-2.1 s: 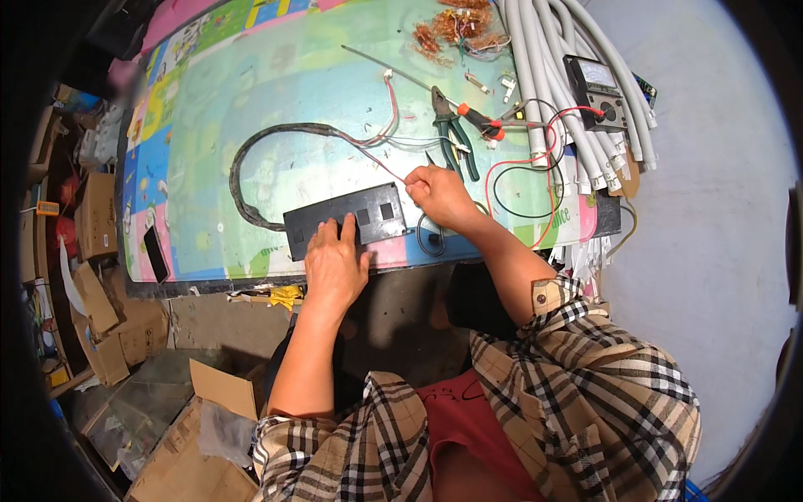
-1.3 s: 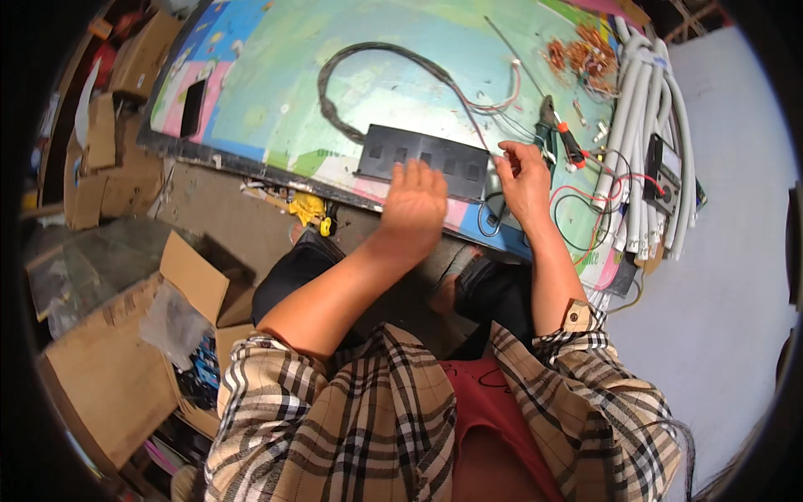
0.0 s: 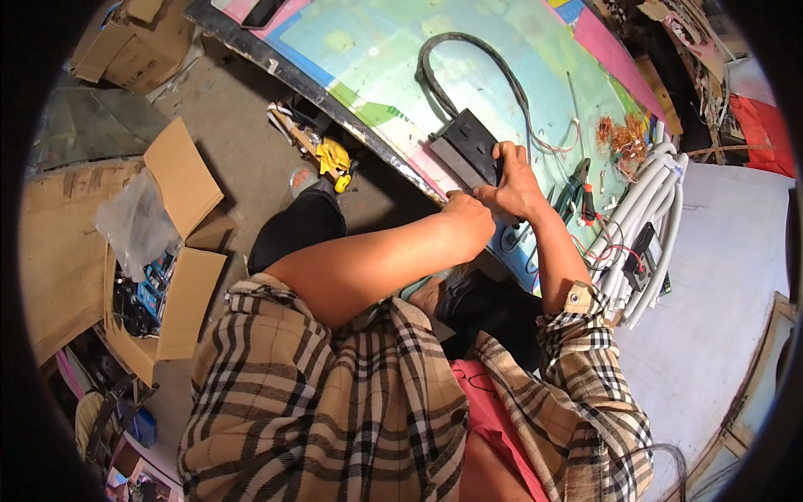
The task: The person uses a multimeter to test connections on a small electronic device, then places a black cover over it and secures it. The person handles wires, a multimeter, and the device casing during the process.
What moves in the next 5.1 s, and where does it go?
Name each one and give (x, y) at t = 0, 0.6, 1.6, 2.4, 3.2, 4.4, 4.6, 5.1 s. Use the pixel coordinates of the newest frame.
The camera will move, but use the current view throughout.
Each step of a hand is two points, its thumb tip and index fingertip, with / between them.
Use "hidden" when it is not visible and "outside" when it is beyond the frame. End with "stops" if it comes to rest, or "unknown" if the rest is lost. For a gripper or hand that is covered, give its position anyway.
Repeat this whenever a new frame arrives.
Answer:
electronic device casing with circuit board and cable: (467, 157) (531, 174) (523, 153) (496, 163) (486, 168) (479, 173) (475, 183) (474, 169)
flat black cover plate: (474, 146) (550, 175) (540, 144) (513, 146) (493, 155) (492, 167) (510, 159) (407, 70)
left hand: (470, 234)/(468, 232) (478, 163)/(467, 151) (508, 176)/(501, 177) (477, 187)/(461, 181) (460, 210)/(448, 196) (467, 143)/(461, 153) (483, 132)/(478, 142) (359, 64)/(372, 70)
right hand: (480, 192)/(498, 156) (535, 186)/(524, 151) (526, 163)/(519, 141) (495, 188)/(521, 161) (478, 189)/(504, 157) (553, 161)/(555, 157) (559, 163)/(558, 158) (528, 184)/(530, 178)

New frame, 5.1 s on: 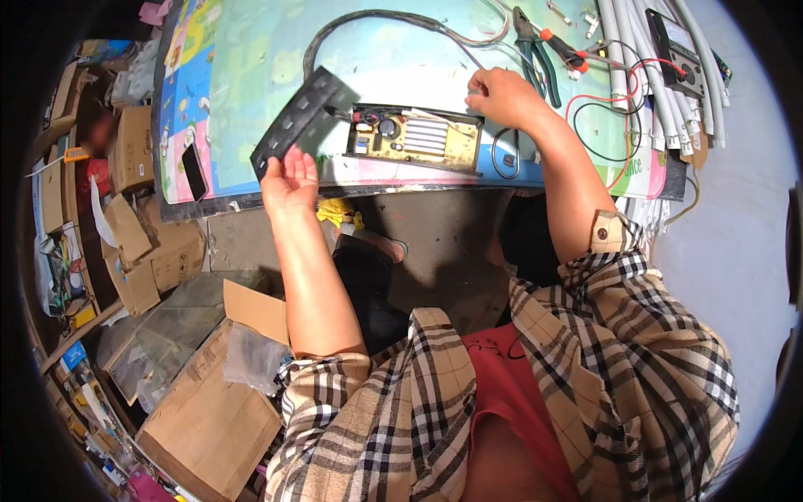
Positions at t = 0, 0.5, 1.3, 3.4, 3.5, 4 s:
flat black cover plate: (301, 122) (292, 132) (281, 152) stops
left hand: (268, 160)/(281, 152) (273, 165)/(289, 159) (404, 159)/(406, 130) (348, 163)/(347, 135) (348, 163)/(347, 137) (366, 153)/(351, 153)
right hand: (471, 101)/(474, 90) (477, 124)/(481, 114) (465, 122)/(458, 100) (469, 116)/(472, 109) stops

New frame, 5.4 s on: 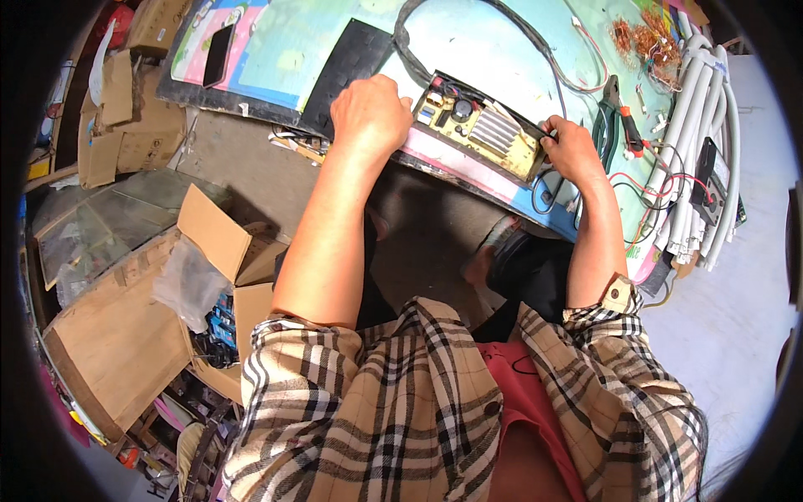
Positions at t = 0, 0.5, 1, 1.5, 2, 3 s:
flat black cover plate: (348, 69) (348, 69) (348, 69) (359, 63) (360, 63) (365, 64)
left hand: (404, 100)/(388, 102) (401, 115)/(386, 106) (405, 122)/(388, 112) (369, 108)/(350, 88) (381, 109)/(361, 81) (392, 113)/(373, 88)
right hand: (546, 140)/(548, 131) (548, 141)/(550, 134) (543, 143)/(547, 136) (536, 148)/(551, 154) (581, 132)/(579, 137) (588, 119)/(598, 120)

